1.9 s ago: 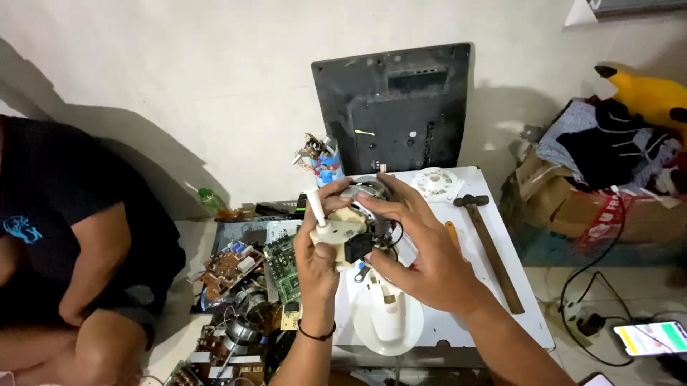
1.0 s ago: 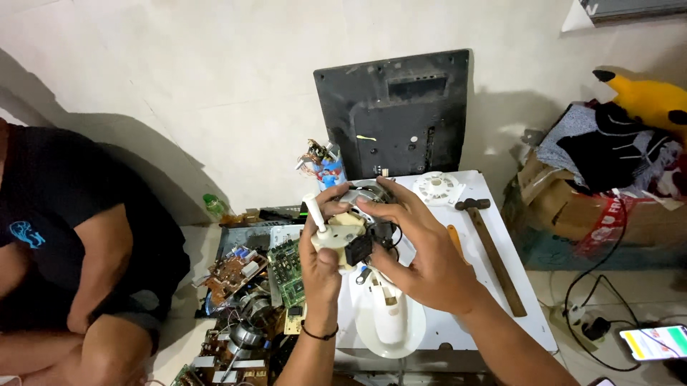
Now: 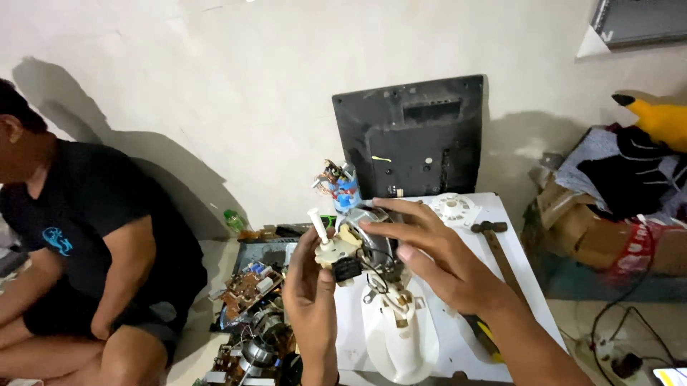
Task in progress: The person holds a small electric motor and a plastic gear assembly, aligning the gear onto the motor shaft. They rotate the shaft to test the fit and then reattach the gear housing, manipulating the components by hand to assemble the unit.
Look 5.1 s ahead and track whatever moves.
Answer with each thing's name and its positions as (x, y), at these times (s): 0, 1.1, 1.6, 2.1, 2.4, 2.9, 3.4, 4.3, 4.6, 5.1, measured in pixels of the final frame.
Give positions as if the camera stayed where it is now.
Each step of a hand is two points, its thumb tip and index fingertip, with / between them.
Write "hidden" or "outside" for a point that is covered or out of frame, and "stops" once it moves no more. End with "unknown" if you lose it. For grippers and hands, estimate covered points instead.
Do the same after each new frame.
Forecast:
cream plastic gear housing with white knob: (337, 249) (327, 239) (318, 244) (326, 240) (327, 237) (332, 239) (341, 235) stops
left hand: (331, 266)/(315, 232) (330, 255)/(311, 223) (325, 258)/(301, 226) (329, 253)/(306, 223) (326, 251)/(307, 224) (341, 255)/(318, 232) (343, 253)/(327, 233) stops
right hand: (407, 254)/(365, 228) (389, 266)/(372, 199) (397, 273)/(375, 203) (396, 275)/(377, 204) (426, 252)/(407, 212) (438, 236)/(430, 226) (444, 236)/(436, 221) (434, 230)/(424, 221) (437, 223)/(424, 221) (429, 215)/(423, 221)

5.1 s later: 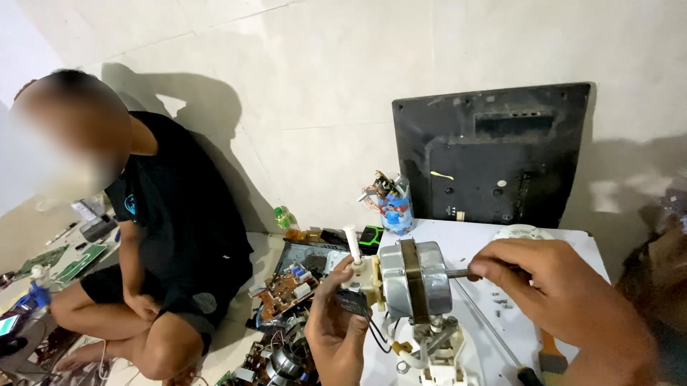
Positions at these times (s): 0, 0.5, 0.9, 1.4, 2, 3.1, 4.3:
cream plastic gear housing with white knob: (366, 279) (352, 277) (346, 275) (349, 281) (357, 281) (355, 286) (357, 304)
left hand: (365, 308)/(352, 273) (356, 304)/(339, 276) (340, 300)/(324, 271) (339, 304)/(332, 272) (354, 303)/(337, 271) (344, 309)/(337, 279) (349, 324)/(343, 295)
right hand: (484, 272)/(475, 276) (487, 289)/(473, 268) (483, 271)/(477, 282) (485, 292)/(467, 265) (482, 282)/(479, 291) (493, 316)/(502, 316) (461, 306)/(477, 305)

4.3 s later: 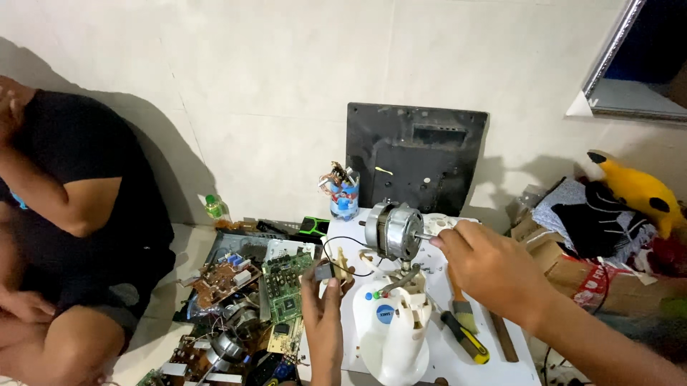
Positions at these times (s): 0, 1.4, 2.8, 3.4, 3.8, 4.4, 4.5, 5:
cream plastic gear housing with white knob: (338, 267) (341, 271) (341, 265) (341, 260) (342, 241) (348, 238) stops
left hand: (334, 284)/(322, 262) (335, 288)/(322, 266) (334, 280)/(324, 259) (334, 274)/(326, 252) (328, 254)/(326, 230) (334, 249)/(333, 224) stops
right hand: (442, 248)/(452, 246) (447, 257)/(445, 237) (436, 234)/(440, 272) (441, 233)/(445, 271) (460, 255)/(441, 230) (437, 246)/(434, 248) (453, 253)/(436, 229) (437, 245)/(436, 250)

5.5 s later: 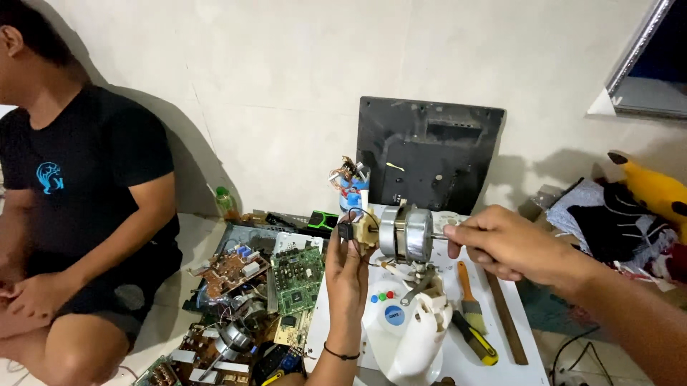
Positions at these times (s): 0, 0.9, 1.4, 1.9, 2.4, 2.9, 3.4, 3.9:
silver electric fan motor: (406, 233) (409, 233) (411, 231) (414, 225) (414, 227) (416, 226) (418, 229) (424, 236)
cream plastic gear housing with white knob: (365, 231) (374, 231) (374, 233) (371, 234) (376, 237) (402, 247) (431, 252) (448, 262)
white fan stand with colored buttons: (412, 336) (412, 336) (412, 336) (412, 336) (407, 325) (416, 321) (381, 317) (415, 322)
left hand: (354, 243)/(349, 216) (371, 247)/(363, 217) (376, 250)/(361, 216) (381, 260)/(361, 228) (386, 267)/(368, 231) (409, 279)/(388, 248) (438, 286)/(427, 252) (410, 261)/(384, 222)
right hand: (447, 231)/(455, 266) (485, 253)/(479, 233) (433, 253)/(435, 209) (437, 242)/(428, 202) (440, 236)/(423, 193) (450, 222)/(412, 201) (436, 283)/(413, 204) (463, 280)/(427, 200)

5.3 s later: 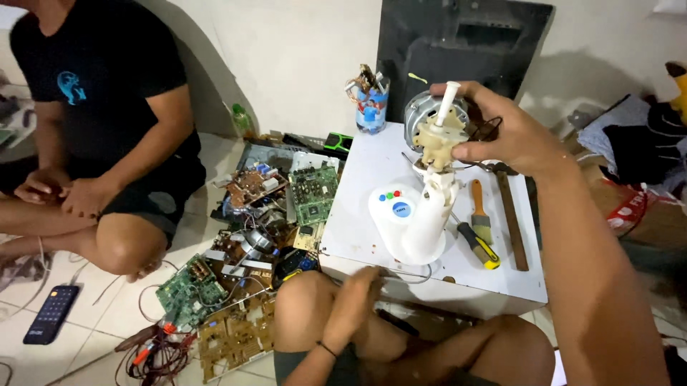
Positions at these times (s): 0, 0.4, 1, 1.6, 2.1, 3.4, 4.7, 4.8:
silver electric fan motor: (432, 119) (434, 117) (435, 116) (414, 119) (407, 108) (412, 107) (410, 130) (405, 128)
cream plastic gear housing with white knob: (440, 140) (441, 136) (436, 135) (434, 137) (438, 136) (451, 128) (451, 139) (443, 139)
white fan stand with colored buttons: (416, 222) (400, 219) (406, 224) (396, 224) (394, 222) (399, 224) (387, 227) (382, 225)
gray power cord: (408, 276) (363, 264) (370, 269) (348, 321) stops
left hand: (380, 287)/(384, 276) (325, 262)/(323, 257) (309, 260)/(311, 249) (358, 210)/(359, 182) (413, 117)/(409, 82) (427, 114)/(413, 79) (394, 15)/(372, 41) (424, 2)/(396, 33)
right hand: (458, 163)/(436, 93) (451, 158)/(446, 97) (444, 153)/(440, 95) (458, 154)/(421, 94) (461, 153)/(448, 97) (446, 153)/(456, 117) (450, 157)/(452, 126) (457, 156)/(461, 124)

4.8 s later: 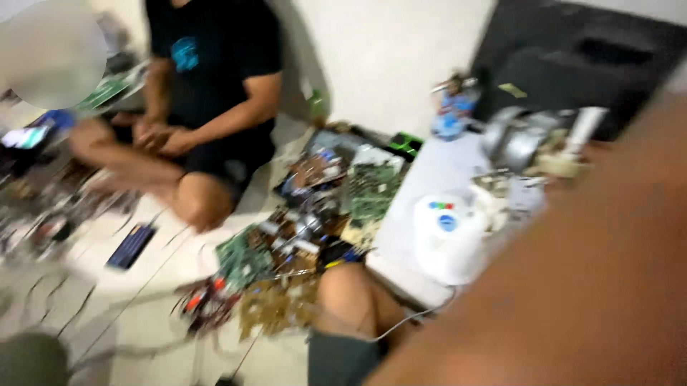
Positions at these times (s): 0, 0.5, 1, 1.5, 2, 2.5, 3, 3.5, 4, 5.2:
silver electric fan motor: (520, 140) (562, 132) (566, 132) (566, 129) (566, 129) (564, 128) (562, 128) (569, 128) (562, 128) (556, 132)
cream plastic gear housing with white knob: (562, 160) (596, 161) (592, 162) (588, 162) (591, 160) (595, 160) (591, 168) (587, 174) (577, 167) (619, 183)
white fan stand with colored buttons: (458, 234) (482, 238) stops
left hand: (616, 9)/(555, 39) (566, 123)/(581, 99) (577, 114)/(597, 108) (572, 111)/(593, 103) (571, 112)/(588, 104) (570, 113)/(589, 101) (565, 113)/(585, 101) (568, 112)/(590, 107) (560, 116)/(590, 106) (549, 114)/(578, 103)
right hand: (574, 182)/(591, 149) (582, 187)/(604, 148) (580, 184)/(595, 145) (577, 185)/(596, 148) (581, 184)/(598, 147) (585, 189)/(592, 147) (585, 194)/(588, 150) (577, 197)/(589, 158) (574, 191)/(589, 155) (625, 199)/(630, 164)

